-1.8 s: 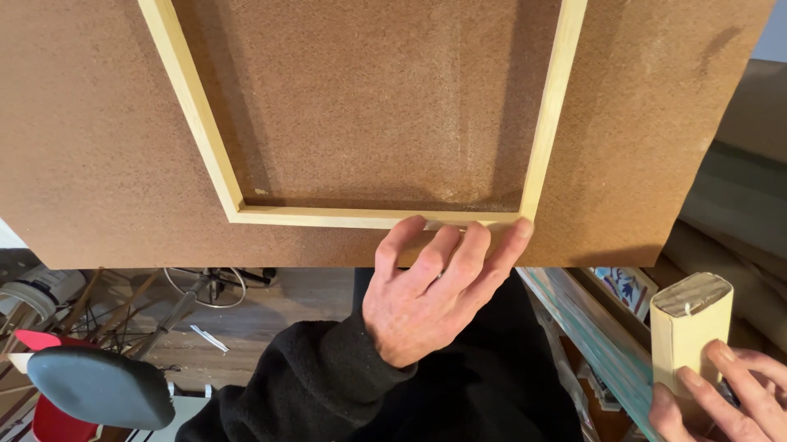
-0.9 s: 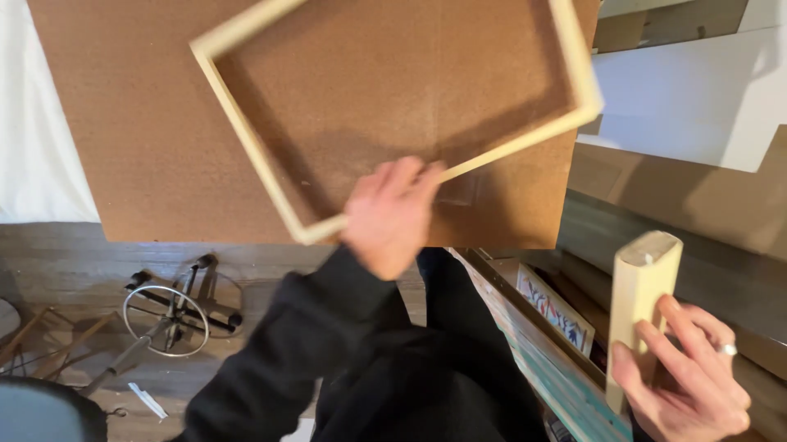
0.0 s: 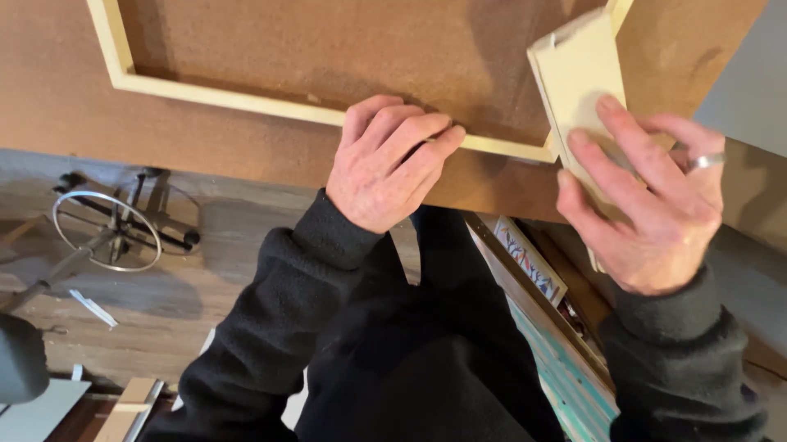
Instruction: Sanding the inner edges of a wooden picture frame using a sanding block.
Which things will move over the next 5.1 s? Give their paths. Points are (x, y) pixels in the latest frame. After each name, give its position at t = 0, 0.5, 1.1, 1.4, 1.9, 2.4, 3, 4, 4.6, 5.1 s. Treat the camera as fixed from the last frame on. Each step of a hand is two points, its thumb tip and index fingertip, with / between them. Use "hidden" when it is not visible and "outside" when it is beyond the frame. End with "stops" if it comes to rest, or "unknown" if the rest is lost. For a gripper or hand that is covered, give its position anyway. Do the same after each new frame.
light wooden picture frame: (322, 115) (328, 102) (328, 102) (331, 103) (328, 108) (337, 108) (337, 109) (336, 102) (335, 102) (332, 112)
pale yellow sanding block: (588, 123) (578, 129) (577, 125) (577, 126) (541, 140) (558, 117) (554, 122) (567, 135) (569, 134) (527, 134)
right hand: (567, 179)/(570, 148) (562, 185)/(559, 162) (557, 176)/(557, 151) (553, 177)/(552, 149) (542, 184)/(540, 151) (551, 171)/(559, 134) (544, 170)/(556, 133) (559, 183)/(556, 149) (563, 185)/(555, 154) (545, 181)/(541, 150)

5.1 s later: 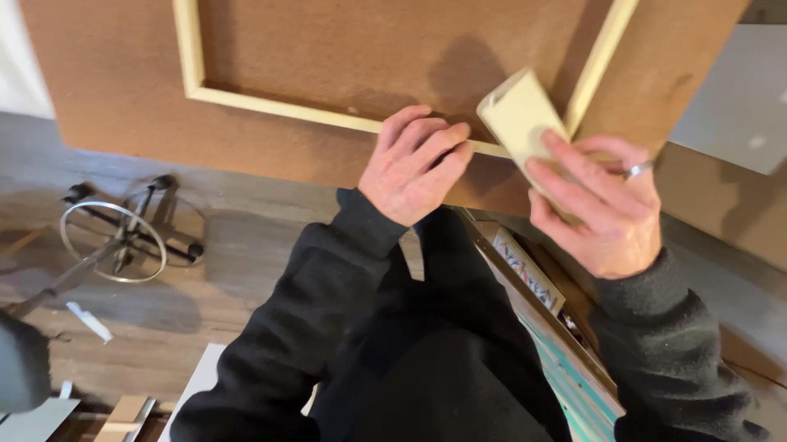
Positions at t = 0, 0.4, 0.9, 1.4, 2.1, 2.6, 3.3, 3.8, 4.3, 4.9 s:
pale yellow sanding block: (535, 145) (563, 136) (556, 160) (559, 144) (566, 147) (535, 136) (561, 140) (526, 129) (564, 124) (558, 124)
right hand: (550, 186)/(548, 159) (556, 187)/(548, 159) (560, 195)/(561, 169) (560, 187)/(566, 160) (550, 185)/(552, 156) (553, 183)/(551, 154) (557, 185)/(550, 156) (551, 181)/(546, 152) stops

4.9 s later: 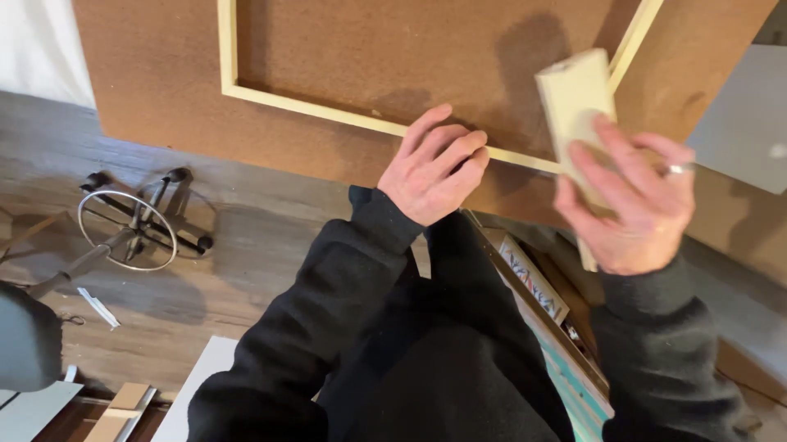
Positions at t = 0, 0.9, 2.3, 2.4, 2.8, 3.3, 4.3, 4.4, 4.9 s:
light wooden picture frame: (387, 126) (390, 127) (401, 126) stops
pale yellow sanding block: (583, 138) (589, 136) (603, 144) (585, 133) (573, 168) (567, 151) (596, 141) (569, 137) (603, 147)
left hand: (472, 169)/(483, 155) (473, 164)/(482, 153) (484, 158)/(496, 148) stops
right hand: (571, 186)/(574, 160) (589, 189)/(585, 164) (611, 186)/(602, 172) (612, 175)/(605, 163) (596, 192)/(592, 173) (585, 194)/(583, 177) (586, 195)/(578, 183) (583, 192)/(579, 175) (591, 196)/(584, 179)

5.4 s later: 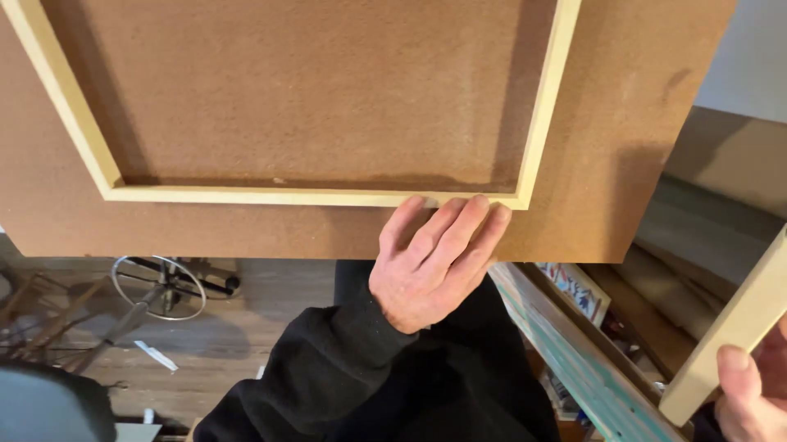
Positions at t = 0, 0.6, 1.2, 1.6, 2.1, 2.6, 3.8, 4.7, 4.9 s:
light wooden picture frame: (320, 196) (348, 201) (346, 201) (522, 194) (295, 227) (318, 206) (359, 203) stops
pale yellow sanding block: (732, 329) (704, 339) (739, 346) (726, 302) (536, 176) (480, 137) (470, 169) (509, 149) (484, 169)
left hand: (480, 240)/(503, 210) (496, 245)/(526, 212) (575, 96)/(554, 4) (470, 219)/(489, 179) (401, 235)/(413, 209) (434, 245)/(407, 205) (443, 255)/(411, 207) stops
right hand: (731, 355)/(741, 331) (701, 373)/(715, 323) (786, 377)/(730, 319) outside/(738, 251) (538, 262)/(554, 221) (505, 222)/(487, 194) (509, 233)/(489, 210) (522, 231)/(503, 204) (507, 242)/(487, 219)

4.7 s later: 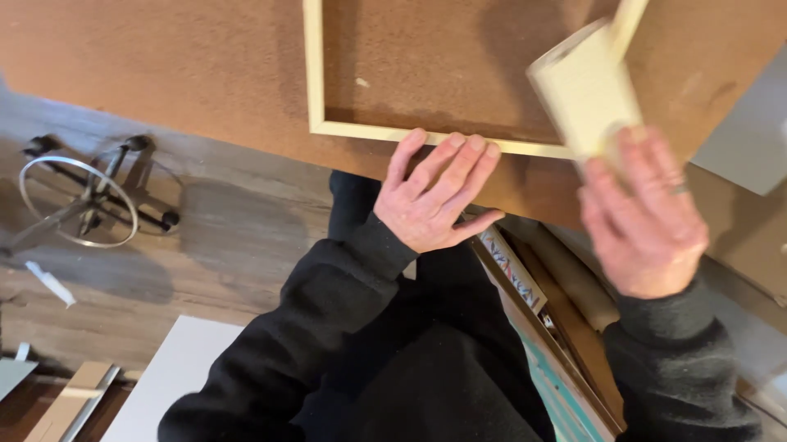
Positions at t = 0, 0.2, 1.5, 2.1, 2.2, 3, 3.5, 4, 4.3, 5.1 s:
pale yellow sanding block: (596, 113) (567, 128) (618, 101) (607, 96) (554, 118) (587, 89) (599, 105) (552, 120) (552, 112) (584, 96)
right hand: (579, 194)/(580, 161) (564, 202)/(561, 174) (585, 178)/(591, 152) (584, 176)/(593, 150) (568, 189)/(576, 166) (571, 172)/(579, 147) (578, 181)/(580, 156) (580, 182)/(580, 157) (591, 176)/(590, 155) (608, 175)/(605, 155)

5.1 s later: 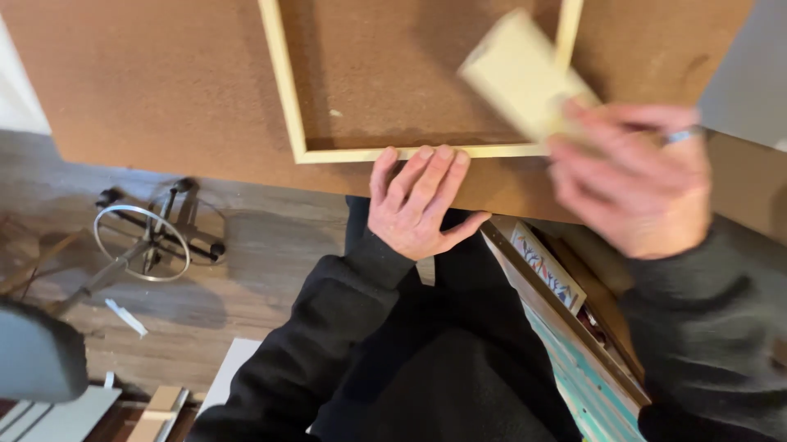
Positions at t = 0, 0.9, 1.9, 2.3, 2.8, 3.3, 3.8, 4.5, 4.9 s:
light wooden picture frame: (408, 153) (404, 152) (418, 152) (409, 167) (422, 163) (438, 163) (437, 168) (424, 159) (426, 163)
pale yellow sanding block: (539, 96) (524, 98) (729, 279) (710, 288) (684, 300) (655, 313) (662, 244) (541, 162) (569, 160)
left hand: (482, 207)/(459, 155) (481, 207)/(459, 156) (484, 168)/(496, 136) (493, 202)/(510, 173) (504, 200)/(535, 177) (518, 214)/(544, 181) (478, 235)/(494, 188) (449, 204)/(476, 177) (451, 206)/(476, 177)
right hand: (576, 168)/(567, 150) (576, 161)/(569, 140) (742, 283)/(739, 273) unknown

